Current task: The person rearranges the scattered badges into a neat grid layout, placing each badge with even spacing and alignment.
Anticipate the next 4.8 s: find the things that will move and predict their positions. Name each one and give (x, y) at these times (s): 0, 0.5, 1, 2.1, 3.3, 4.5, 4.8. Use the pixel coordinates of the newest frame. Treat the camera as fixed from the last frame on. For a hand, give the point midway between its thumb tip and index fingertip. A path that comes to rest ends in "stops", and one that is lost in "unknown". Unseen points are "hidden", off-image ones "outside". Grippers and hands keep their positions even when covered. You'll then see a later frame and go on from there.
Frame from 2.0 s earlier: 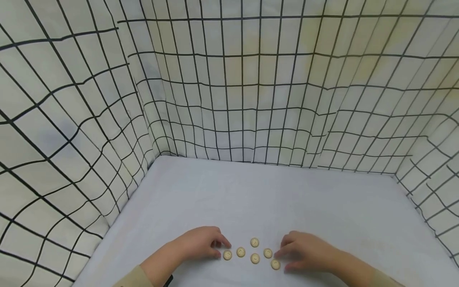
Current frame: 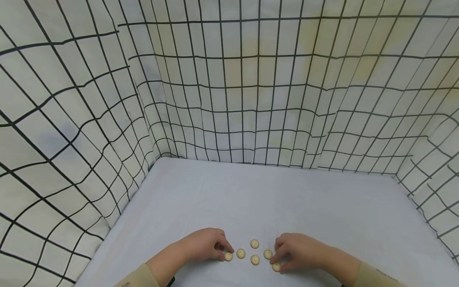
round cream badge: (276, 266) (277, 266) (276, 260) (269, 224) (251, 192) stops
right hand: (265, 267) (266, 267) (265, 261) (259, 224) (242, 193) stops

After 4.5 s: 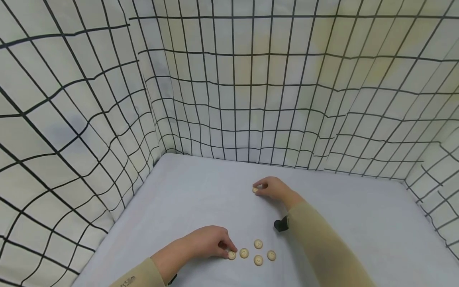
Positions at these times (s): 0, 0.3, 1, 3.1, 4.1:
right hand: (245, 189) (245, 189) (253, 193) (262, 254) (263, 255)

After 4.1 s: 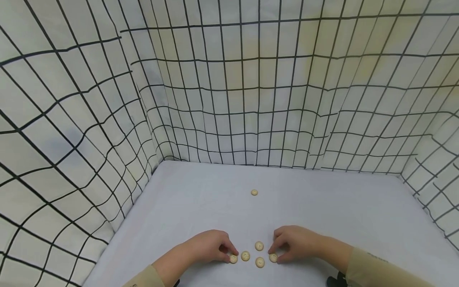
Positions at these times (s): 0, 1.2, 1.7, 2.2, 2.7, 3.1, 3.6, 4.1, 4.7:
round cream badge: (273, 257) (274, 249) (278, 235) (276, 221) (275, 209) (273, 200) (273, 193) stops
right hand: (263, 257) (264, 249) (268, 236) (266, 222) (265, 210) (263, 201) (264, 194) stops

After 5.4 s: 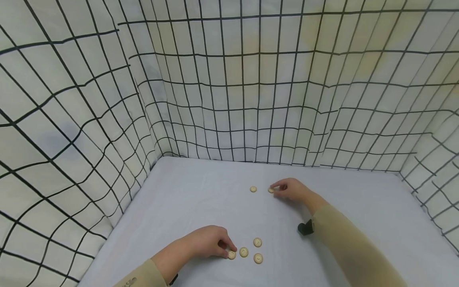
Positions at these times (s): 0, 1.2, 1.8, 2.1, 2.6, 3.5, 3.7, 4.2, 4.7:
round cream badge: (257, 242) (257, 242) (257, 242) (257, 242) (257, 243) (258, 243) (258, 242) (259, 239) (265, 230)
right hand: (263, 191) (258, 222) (250, 237) (247, 241) (247, 243) (249, 242) (248, 242) (249, 238) (255, 231)

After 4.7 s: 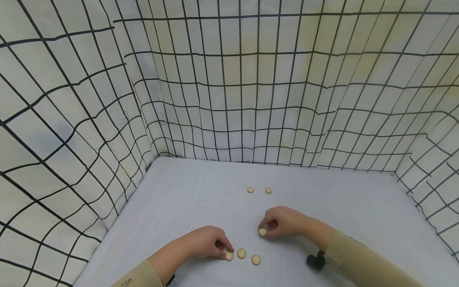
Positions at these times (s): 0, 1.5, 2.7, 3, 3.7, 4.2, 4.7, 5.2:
round cream badge: (263, 231) (285, 197) (288, 192) stops
right hand: (252, 232) (276, 198) (278, 192) (278, 191) (279, 192) (280, 195) (277, 203) (268, 216)

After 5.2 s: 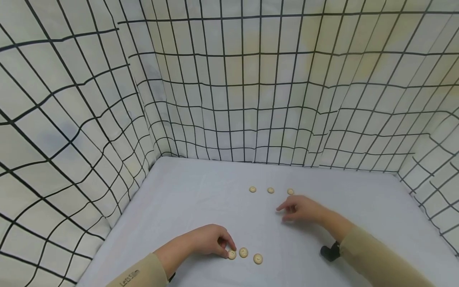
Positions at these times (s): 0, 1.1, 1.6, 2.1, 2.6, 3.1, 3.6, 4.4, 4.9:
round cream badge: (257, 258) (257, 258) (257, 258) (258, 259) (258, 259) (260, 254) (265, 243) (279, 219) (289, 208)
right hand: (270, 215) (250, 252) (248, 257) (248, 258) (248, 258) (250, 254) (255, 243) (269, 220) (279, 208)

